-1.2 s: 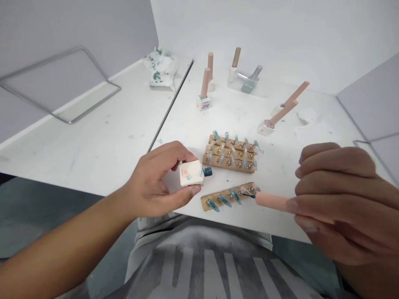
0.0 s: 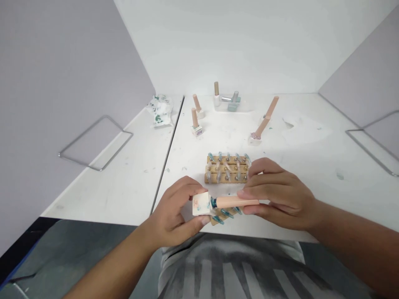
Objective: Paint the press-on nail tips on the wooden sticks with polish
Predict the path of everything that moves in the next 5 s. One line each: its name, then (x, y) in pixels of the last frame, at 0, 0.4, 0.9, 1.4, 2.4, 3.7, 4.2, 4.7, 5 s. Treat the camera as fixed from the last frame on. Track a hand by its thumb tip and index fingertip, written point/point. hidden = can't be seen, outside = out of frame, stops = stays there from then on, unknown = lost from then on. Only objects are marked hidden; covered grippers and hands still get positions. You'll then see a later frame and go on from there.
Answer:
white square bottle of teal nail polish: (202, 203) (212, 201) (212, 190) (184, 203) (183, 205) stops
polish brush with long peach cap: (236, 201) (248, 200) (264, 182) (262, 194) (266, 205) (274, 210) (271, 208) (273, 208) (265, 205)
left hand: (206, 217)/(210, 193) (213, 216)/(221, 191) (217, 202)/(221, 180) (187, 212)/(188, 194) (184, 211)/(186, 195) (182, 213)/(184, 195) stops
right hand: (244, 206)/(241, 198) (257, 203)/(254, 197) (271, 184)/(269, 176) (270, 195)/(266, 195) (276, 206)/(277, 210) (287, 212)/(291, 221) (288, 208)/(287, 218) (286, 207)/(287, 218) (280, 207)/(279, 216)

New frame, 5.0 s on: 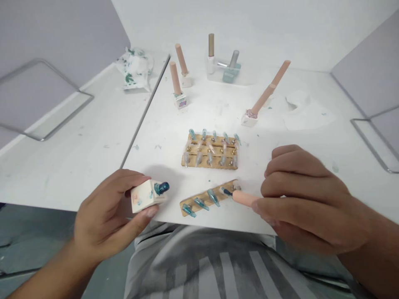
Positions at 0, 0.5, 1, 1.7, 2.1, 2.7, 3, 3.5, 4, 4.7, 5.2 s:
polish brush with long peach cap: (249, 200) (253, 203) (249, 201) (253, 206) (250, 205) (255, 209) (247, 206) (248, 204) (248, 199) stops
right hand: (268, 204)/(265, 216) (274, 207)/(272, 220) (266, 206)/(266, 217) (268, 216)/(271, 226) (268, 216)/(270, 226) (273, 219)/(277, 231) (266, 215)/(265, 227) (269, 215)/(262, 224) (267, 207)/(261, 218) (266, 208)/(265, 219) (266, 202)/(262, 214)

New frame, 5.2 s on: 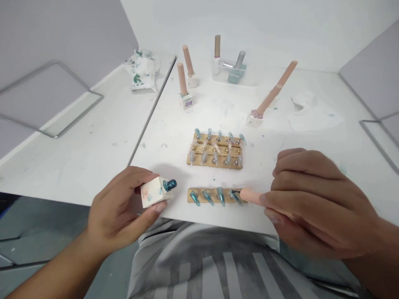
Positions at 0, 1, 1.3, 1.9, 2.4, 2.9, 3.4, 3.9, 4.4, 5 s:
white square bottle of teal nail polish: (155, 191) (155, 192) (155, 191) (153, 196) (154, 196) (153, 196) (154, 196) (108, 206) (194, 99) (188, 107)
polish brush with long peach cap: (256, 197) (254, 205) (257, 209) (259, 213) (264, 213) (265, 223) (272, 207) (290, 188) (276, 152) (286, 104)
left hand: (155, 198)/(157, 181) (156, 198)/(157, 180) (157, 198)/(158, 178) (154, 202)/(159, 179) (154, 200)/(158, 179) (153, 201)/(158, 178) (156, 203)/(158, 181) (127, 219)/(119, 182) (194, 131)/(205, 78) (192, 128)/(199, 95)
right hand: (271, 201)/(267, 212) (270, 217)/(271, 228) (270, 220)/(273, 229) (281, 221)/(281, 235) (284, 222)/(285, 238) (285, 228)/(288, 246) (297, 211)/(287, 222) (298, 187)/(308, 193) (288, 154)/(287, 146) (295, 109)/(297, 97)

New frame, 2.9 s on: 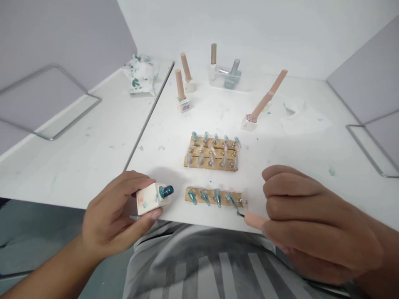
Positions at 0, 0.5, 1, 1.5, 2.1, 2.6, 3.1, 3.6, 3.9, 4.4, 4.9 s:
white square bottle of teal nail polish: (150, 198) (152, 198) (108, 207) (192, 106) (186, 113) (194, 125) (200, 135) (199, 134) (198, 132) (187, 123) (180, 110)
polish brush with long peach cap: (259, 222) (265, 207) (280, 188) (268, 155) (275, 111) (264, 124) (244, 134) (246, 132) (251, 131) (261, 125) (264, 175)
left hand: (151, 203)/(156, 180) (153, 205)/(156, 183) (126, 220)/(119, 183) (191, 135)/(202, 88) (189, 132)/(196, 102) (196, 138)/(204, 118) (200, 151)/(212, 128) (204, 151)/(218, 121) (202, 147)/(212, 121) (191, 137)/(197, 118) (186, 124)/(188, 105)
right hand: (277, 226)/(280, 243) (287, 209)/(277, 219) (288, 187)/(295, 192) (279, 156)/(278, 149) (284, 115)/(285, 105) (271, 127)/(272, 115) (248, 138)/(247, 130) (250, 137)/(247, 128) (258, 133)/(256, 123) (272, 123)/(267, 119) (276, 177)/(268, 178)

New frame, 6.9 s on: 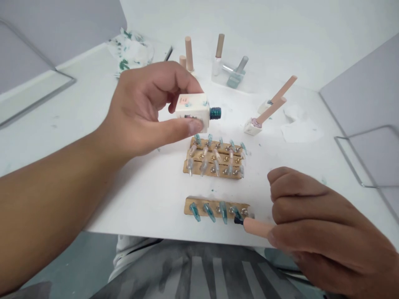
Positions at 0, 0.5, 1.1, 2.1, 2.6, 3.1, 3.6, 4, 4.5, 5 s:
polish brush with long peach cap: (260, 228) (257, 222) (260, 225) (272, 234) (264, 223) (259, 220) (270, 222) (265, 231) (261, 223) (263, 232)
left hand: (204, 135)/(201, 107) (204, 134)/(201, 109) (205, 134)/(202, 109) (202, 127)/(202, 107) (202, 126)/(203, 106) (202, 128)/(202, 108) (202, 128)/(202, 105) (205, 132)/(201, 108) (202, 130)/(202, 107) (203, 129)/(199, 108)
right hand: (277, 229)/(276, 249) (275, 225)/(273, 245) (282, 229)/(273, 241) (290, 229)/(285, 244) (283, 224)/(285, 242) (278, 222)/(277, 238) (293, 230)/(287, 247) (280, 223)/(277, 240) (280, 225)/(280, 245) (277, 237)/(277, 254)

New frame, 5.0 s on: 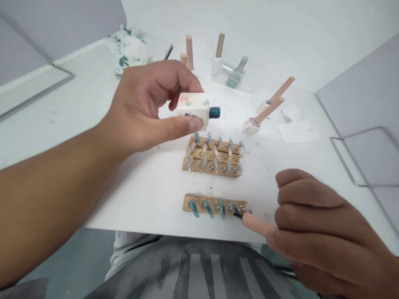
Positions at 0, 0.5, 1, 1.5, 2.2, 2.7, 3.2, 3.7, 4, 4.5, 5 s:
polish brush with long peach cap: (259, 227) (254, 221) (261, 235) (260, 230) (262, 215) (254, 206) (239, 207) (230, 203) (232, 197) (235, 201) (237, 203)
left hand: (203, 127)/(200, 106) (204, 128)/(200, 108) (205, 129)/(201, 106) (201, 127)/(204, 105) (202, 127)/(201, 108) (202, 129)/(199, 108) (201, 122)/(194, 108) (202, 119)/(193, 105) (200, 119)/(191, 107) (200, 120)/(192, 110) (208, 124)/(193, 107)
right hand: (273, 231)/(273, 247) (267, 230)/(262, 239) (274, 236)/(280, 263) (271, 234)/(272, 249) (278, 220)/(271, 226) (266, 211)/(260, 213) (245, 213)/(243, 209) (226, 204)/(233, 203) (227, 197)/(233, 199) (232, 202)/(238, 206) (235, 202)/(241, 203)

